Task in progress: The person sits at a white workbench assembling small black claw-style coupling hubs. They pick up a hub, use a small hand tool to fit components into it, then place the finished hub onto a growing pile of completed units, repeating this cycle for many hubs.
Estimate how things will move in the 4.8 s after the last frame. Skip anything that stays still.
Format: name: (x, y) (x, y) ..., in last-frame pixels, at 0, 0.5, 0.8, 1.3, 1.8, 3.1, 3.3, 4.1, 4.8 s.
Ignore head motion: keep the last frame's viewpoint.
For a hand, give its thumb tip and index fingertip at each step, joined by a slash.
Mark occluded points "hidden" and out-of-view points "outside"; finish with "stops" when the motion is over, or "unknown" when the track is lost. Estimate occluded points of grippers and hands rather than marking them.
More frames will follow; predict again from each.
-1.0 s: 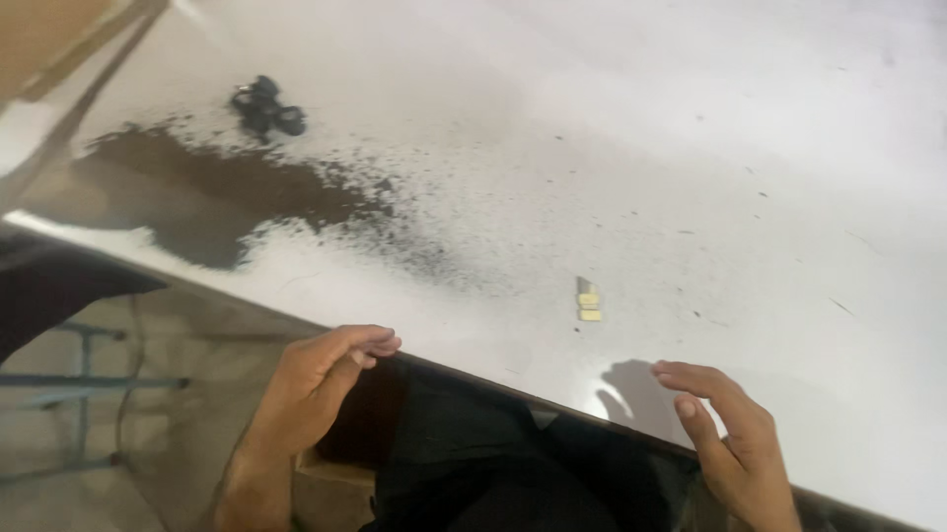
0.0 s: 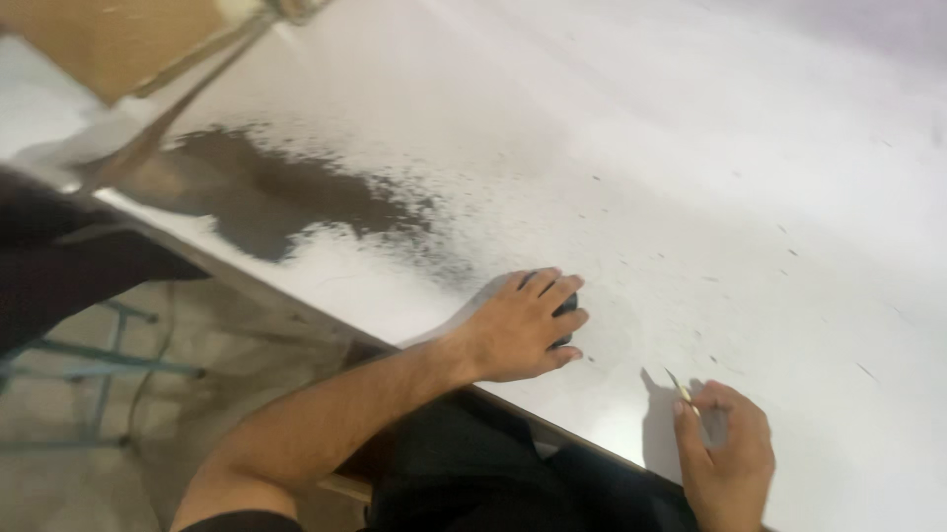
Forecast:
small blade with yellow taped handle: (687, 396) (679, 407) (676, 408) (629, 398) (635, 407) (621, 457) (621, 457) (616, 460) (603, 445)
bunch of small black hubs: (559, 304) (606, 306) stops
small black hub: hidden (572, 358) (577, 358) (595, 422) (599, 414) (602, 415) (604, 415) (601, 417) (598, 419)
left hand: (578, 356)/(580, 313) (550, 398)/(521, 381) (594, 373)/(574, 344) (593, 445)/(610, 408) (563, 447)/(565, 438) (587, 431)/(589, 416) (586, 431)/(589, 419) stops
right hand: (682, 407)/(700, 399) (676, 422)/(691, 406) (678, 423)/(690, 404) (599, 437)/(617, 403) (599, 438)/(624, 420) (605, 452)/(623, 445) (603, 449)/(619, 441) (601, 454)/(615, 450) (599, 454)/(604, 452)

